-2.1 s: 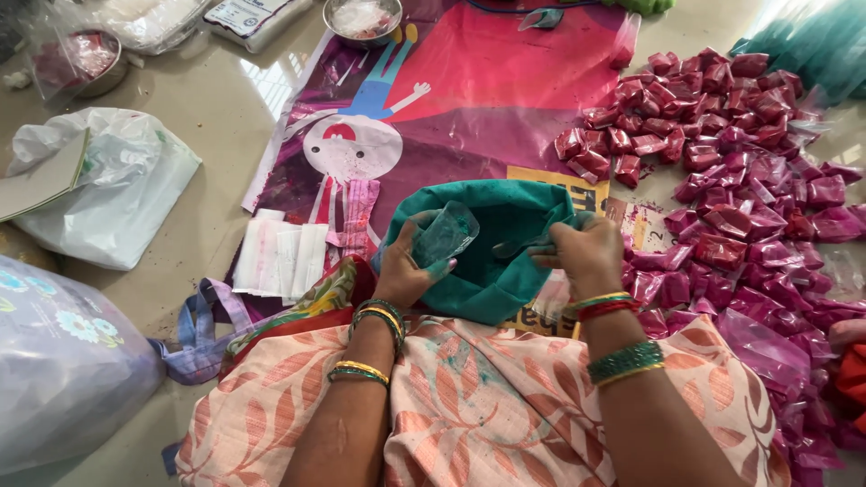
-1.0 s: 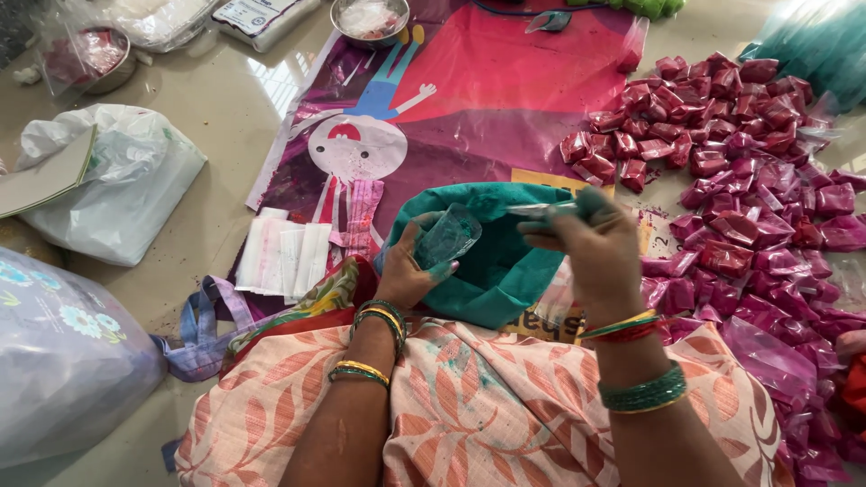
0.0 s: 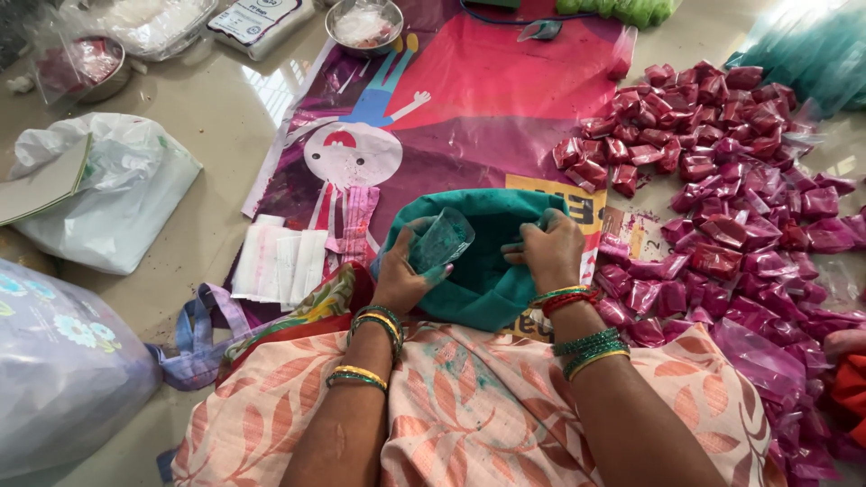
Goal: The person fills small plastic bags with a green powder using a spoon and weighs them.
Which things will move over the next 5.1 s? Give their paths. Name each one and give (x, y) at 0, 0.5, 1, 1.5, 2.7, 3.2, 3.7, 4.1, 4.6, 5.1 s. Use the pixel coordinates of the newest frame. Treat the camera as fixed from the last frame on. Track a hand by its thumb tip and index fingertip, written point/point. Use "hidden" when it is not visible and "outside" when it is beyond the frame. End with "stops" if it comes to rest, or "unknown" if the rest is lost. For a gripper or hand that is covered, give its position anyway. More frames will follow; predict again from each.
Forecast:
metal spoon: (530, 233) (521, 219) (505, 228) hidden hidden hidden hidden hidden hidden hidden
small clear plastic bag with green powder: (441, 241) (438, 240) (440, 238) (416, 232) (464, 243) (477, 242) (471, 240) (475, 231) (493, 269) (487, 261)
left hand: (452, 268)/(437, 223) (449, 267)/(430, 221) (451, 266)/(433, 221) (427, 249)/(423, 217) (448, 256)/(459, 249) (438, 243)/(462, 265) (435, 240)/(439, 240) (420, 238)/(424, 236) (452, 267)/(469, 252) (481, 301)/(490, 257)
right hand: (524, 223)/(527, 231) (552, 217)/(555, 215) (493, 253)/(504, 249) (508, 253)/(514, 247) (511, 265)/(493, 255) (522, 254)/(509, 246) (520, 268)/(499, 237) (515, 251)/(512, 235) (513, 249)/(499, 236) (533, 242)/(500, 239)

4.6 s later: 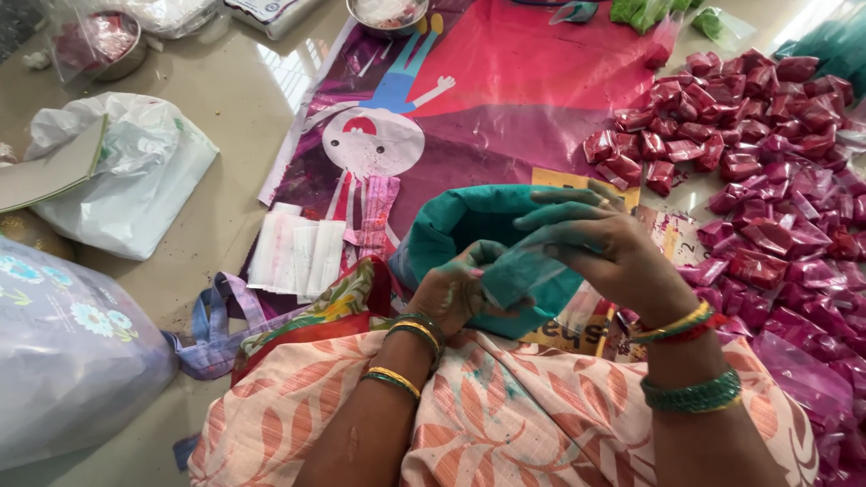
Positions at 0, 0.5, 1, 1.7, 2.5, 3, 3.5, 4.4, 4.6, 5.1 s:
metal spoon: hidden hidden (532, 253) (548, 256) (544, 222) (544, 220) (523, 216) (537, 239) (539, 232) (539, 239)
small clear plastic bag with green powder: (518, 272) (516, 265) (411, 259) (426, 235) (439, 240) (460, 250) (449, 255) (436, 246) stops
left hand: (474, 268)/(491, 252) (503, 304)/(512, 255) (368, 255)/(432, 251) (443, 264)/(434, 233) (454, 277)/(446, 240) (467, 292)/(463, 247) (440, 275)/(458, 243) (420, 251)/(446, 231) stops
right hand: (543, 253)/(528, 239) (570, 250)/(530, 242) (534, 248)/(551, 236) (559, 225)/(567, 232) (586, 212)/(593, 214) (581, 210)/(587, 220) (561, 232)/(563, 235) (545, 219)/(552, 225) (556, 217)/(562, 223) (578, 221)/(579, 213)

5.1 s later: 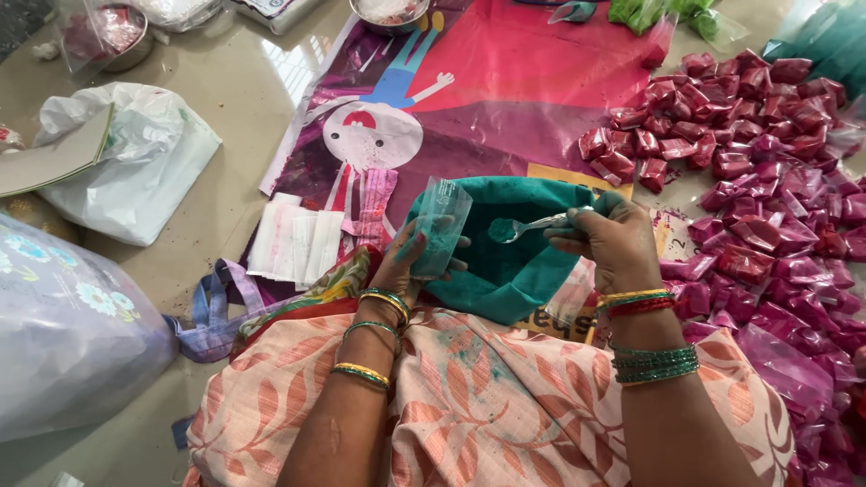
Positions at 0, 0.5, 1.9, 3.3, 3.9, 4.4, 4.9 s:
metal spoon: (536, 225) (541, 210) hidden hidden (572, 232) stops
small clear plastic bag with green powder: (438, 227) (445, 231) (438, 241) outside (555, 19) stops
left hand: (422, 231)/(447, 217) (426, 233)/(449, 222) (378, 232)/(448, 239) (442, 252)/(480, 270) (458, 224)/(461, 223) (325, 266)/(309, 260) (316, 224)/(302, 225)
right hand: (574, 208)/(576, 201) (595, 199)/(601, 199) (524, 251)/(537, 184) outside (653, 183)/(647, 178) (664, 196)/(661, 189) (643, 193)/(636, 187)

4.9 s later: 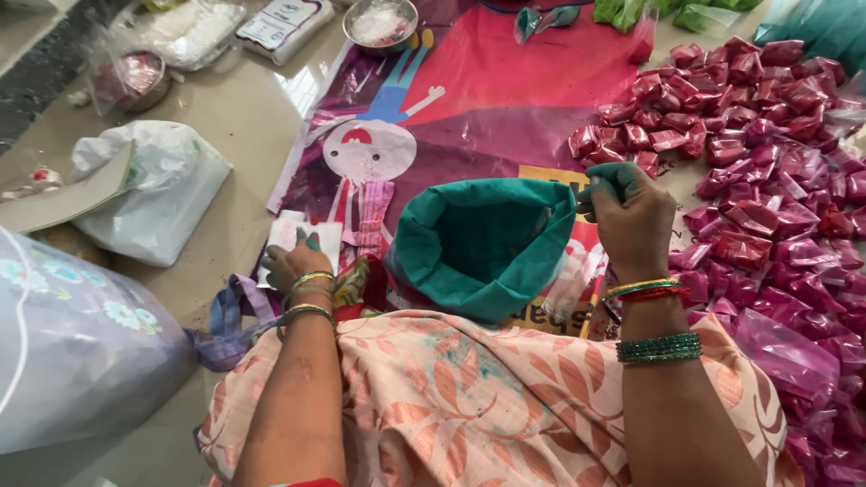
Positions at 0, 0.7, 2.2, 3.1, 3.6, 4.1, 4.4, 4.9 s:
small empty clear plastic bag: (323, 248) (458, 232) (443, 214) (416, 261) (410, 274) (434, 269) (448, 274) (441, 256)
left hand: (308, 234)/(296, 236) (453, 265)/(453, 260) (420, 245)/(432, 228) (426, 263)/(414, 262) (404, 267)/(403, 256) (417, 256)/(414, 230) (457, 303)/(450, 229) (447, 283)/(441, 225)
right hand: (597, 178)/(591, 172) (463, 231)/(464, 226) (447, 264)/(439, 243) (428, 284)/(404, 269) (427, 323)/(421, 315) (474, 296)/(451, 293) (481, 297)/(465, 302) (485, 287)/(467, 263)

